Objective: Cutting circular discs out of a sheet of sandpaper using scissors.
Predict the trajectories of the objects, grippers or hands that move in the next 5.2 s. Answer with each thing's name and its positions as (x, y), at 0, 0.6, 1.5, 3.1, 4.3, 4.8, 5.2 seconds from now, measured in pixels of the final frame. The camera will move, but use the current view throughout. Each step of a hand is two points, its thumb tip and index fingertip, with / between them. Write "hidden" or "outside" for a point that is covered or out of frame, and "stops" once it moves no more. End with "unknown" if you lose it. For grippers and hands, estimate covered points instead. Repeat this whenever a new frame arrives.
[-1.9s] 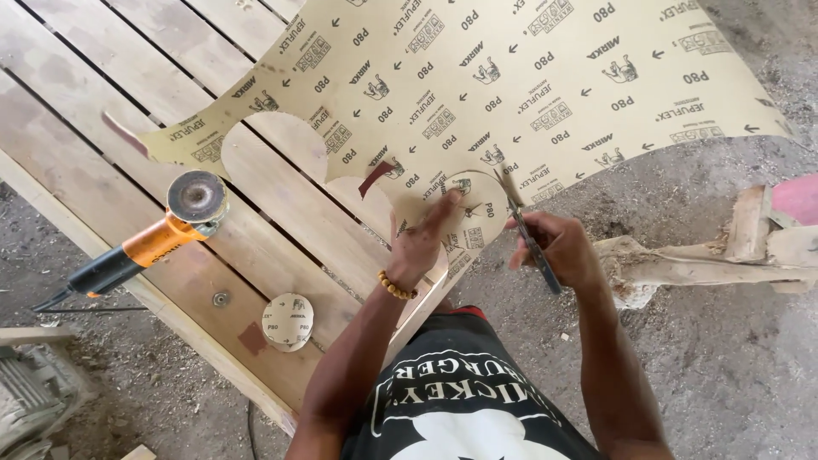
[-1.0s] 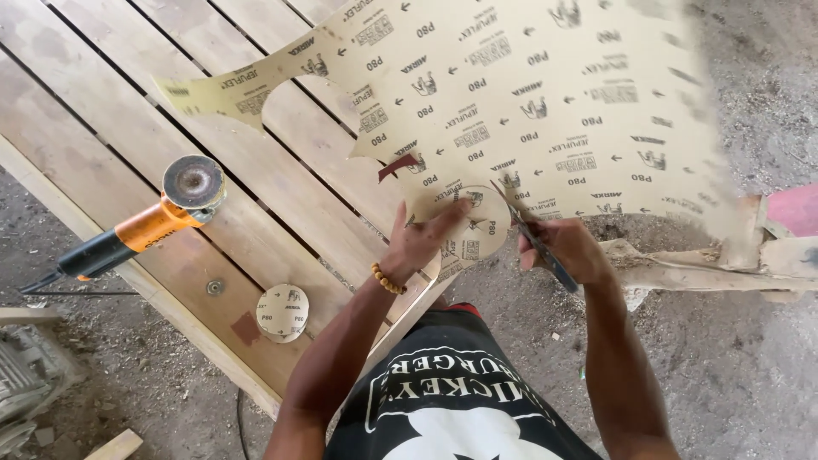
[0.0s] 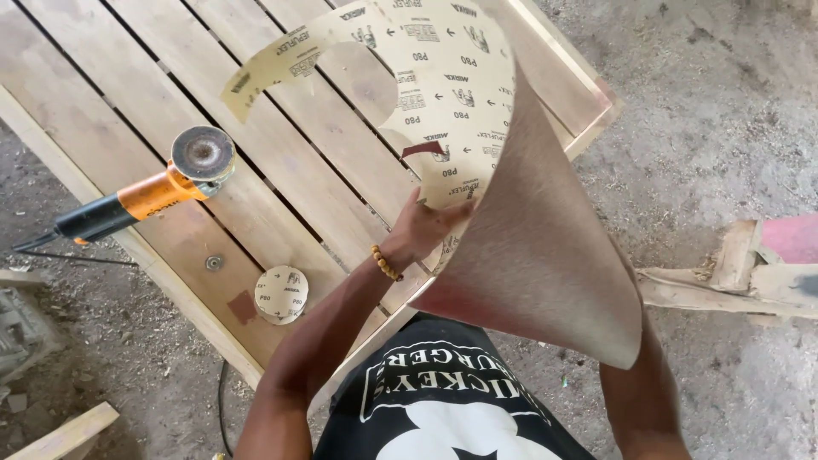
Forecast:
large P80 sandpaper sheet: (492, 166) (468, 155) (509, 169) (521, 151) (543, 157) (550, 161) (554, 161)
scissors with dark blue handles: (509, 262) (479, 287) (491, 268) (497, 260) stops
round sandpaper template disc: (454, 224) (423, 246) (438, 275) (445, 268) (444, 277) stops
small dark red sandpaper scrap: (423, 148) (383, 182) (434, 230) (440, 221) hidden hidden hidden
left hand: (478, 208)/(484, 190) (424, 225)/(419, 232) (388, 240)/(429, 248) (430, 248)/(436, 242) (442, 246)/(448, 250) (439, 246)/(444, 250) (446, 247)/(450, 250)
right hand: (513, 226)/(503, 214) (486, 297)/(460, 292) (490, 282)/(473, 274) (497, 287)/(484, 255) (498, 293)/(482, 268) (497, 303)/(485, 273) (496, 305)/(482, 276)

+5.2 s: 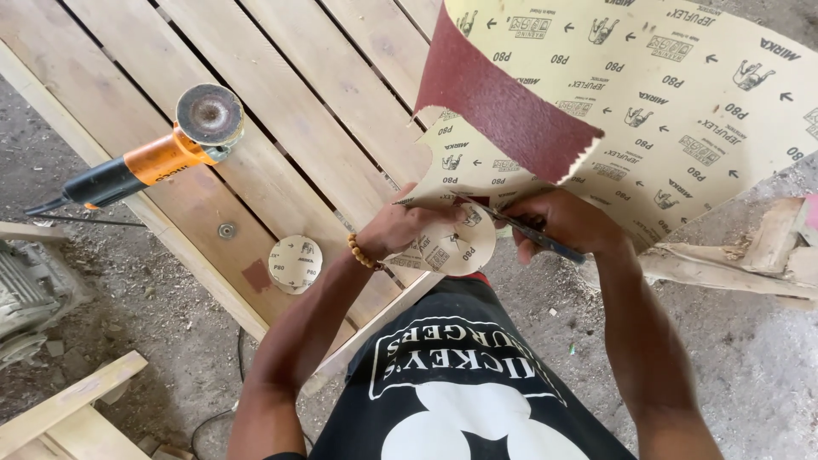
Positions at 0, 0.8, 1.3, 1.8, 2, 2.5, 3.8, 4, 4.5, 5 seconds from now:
large P80 sandpaper sheet: (607, 115) (599, 144) (534, 181) (527, 193) (498, 216) (512, 174) (529, 157) (538, 154) (574, 161) (574, 164)
scissors with dark blue handles: (521, 227) (523, 238) (503, 216) (468, 204) (496, 179) (491, 224) (478, 207) (498, 235) (491, 202) (484, 193)
round sandpaper template disc: (460, 240) (456, 239) (448, 244) (442, 258) (437, 265) (444, 245) (423, 192) (420, 188) (439, 191) (438, 188)
small dark red sandpaper scrap: hidden hidden (456, 212) (479, 199) (503, 175) (567, 103) stops
left hand: (470, 207)/(472, 208) (478, 209)/(473, 199) (453, 229)/(454, 229) (450, 237)/(448, 240) (428, 252)/(447, 251) (453, 227)/(447, 226) (415, 174)/(413, 174) (411, 168)/(409, 166) (428, 169)/(423, 167) (429, 162)/(421, 162)
right hand: (515, 270)/(503, 237) (526, 272)/(501, 242) (479, 219)/(494, 189) (450, 225)/(465, 189) (480, 193)/(493, 171) (469, 236)/(476, 224) (453, 223)/(461, 204) (486, 252)/(481, 238) (477, 218)/(470, 201) (473, 219)/(472, 188)

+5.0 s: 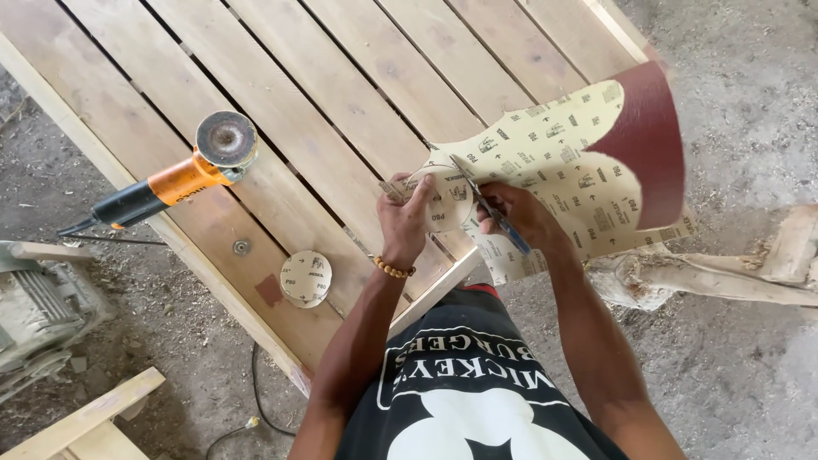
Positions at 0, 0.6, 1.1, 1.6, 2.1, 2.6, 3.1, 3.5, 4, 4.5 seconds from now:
large P80 sandpaper sheet: (569, 172) (562, 170) (564, 181) (546, 195) (510, 224) (501, 231) (501, 240) (498, 168) stops
scissors with dark blue handles: (487, 206) (494, 200) (502, 197) (504, 198) (506, 200) (509, 205) (503, 206) (523, 187) (534, 165) (503, 216)
round sandpaper template disc: (442, 199) (448, 196) (453, 193) (454, 196) (459, 203) (456, 208) (455, 215) (452, 221) (467, 196) (452, 191)
yellowish sandpaper disc: hidden hidden hidden hidden hidden hidden hidden (450, 210) (471, 187) (457, 186)
left hand: (433, 175)/(425, 176) (445, 171)/(436, 172) (456, 170)/(447, 172) (462, 175)/(453, 173) (468, 184)/(467, 181) (466, 191)/(466, 187) (467, 197)/(465, 193) (468, 207)/(470, 204) (468, 193)/(459, 169) (468, 174)/(450, 170)
right hand: (477, 230)/(475, 201) (484, 226)/(480, 195) (492, 227)/(490, 200) (495, 227)/(495, 202) (502, 238)/(500, 210) (501, 246)/(501, 216) (502, 250)/(502, 217) (498, 219)/(501, 184) (498, 182)/(510, 162) (480, 230)/(480, 204)

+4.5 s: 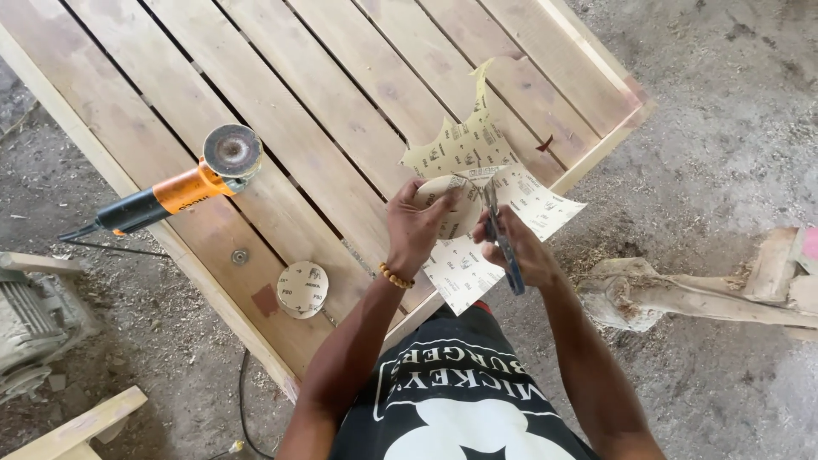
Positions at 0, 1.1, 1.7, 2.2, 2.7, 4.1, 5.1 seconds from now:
scissors with dark blue handles: (498, 233) (504, 229) (514, 233) (533, 255) (593, 303) (450, 254) (445, 255)
round sandpaper template disc: (450, 207) (457, 213) (462, 222) (489, 245) (560, 278) (420, 208) (424, 215)
yellowish sandpaper disc: (455, 202) (457, 210) (463, 219) (489, 245) (553, 280) (421, 207) (424, 214)
left hand: (465, 191)/(448, 187) (477, 199)/(457, 194) (481, 210)/(463, 199) (509, 242)/(495, 230) (565, 269)/(552, 264) (400, 207)/(406, 200) (401, 212)/(408, 212)
right hand: (476, 246)/(476, 222) (490, 259)/(492, 234) (501, 265)/(499, 232) (525, 291)/(527, 272) (566, 293)/(581, 285) (468, 241)/(427, 269) (457, 233)/(424, 268)

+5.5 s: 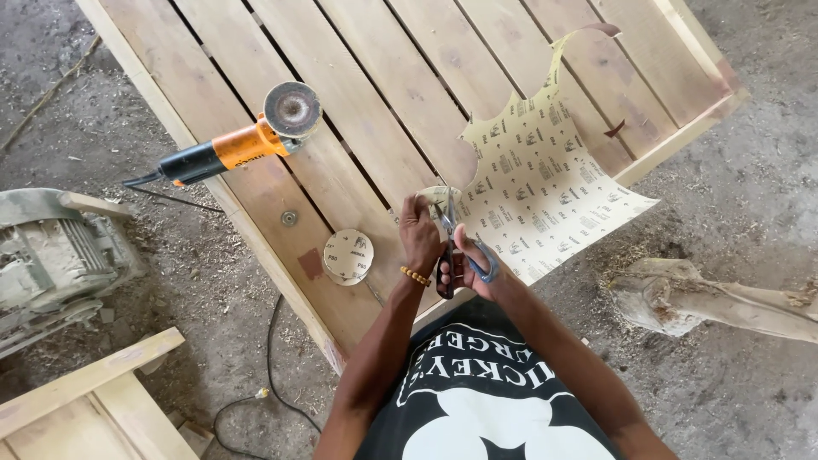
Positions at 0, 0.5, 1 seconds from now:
scissors with dark blue handles: (454, 240) (450, 256) (500, 230)
round sandpaper template disc: (438, 207) (420, 199) (400, 193)
yellowish sandpaper disc: (438, 204) (421, 196) (366, 166)
left hand: (425, 201)/(432, 202) (406, 196)/(414, 197) (352, 164)/(363, 165)
right hand: (460, 226)/(438, 255) (454, 243)/(433, 275) (478, 238)/(478, 228)

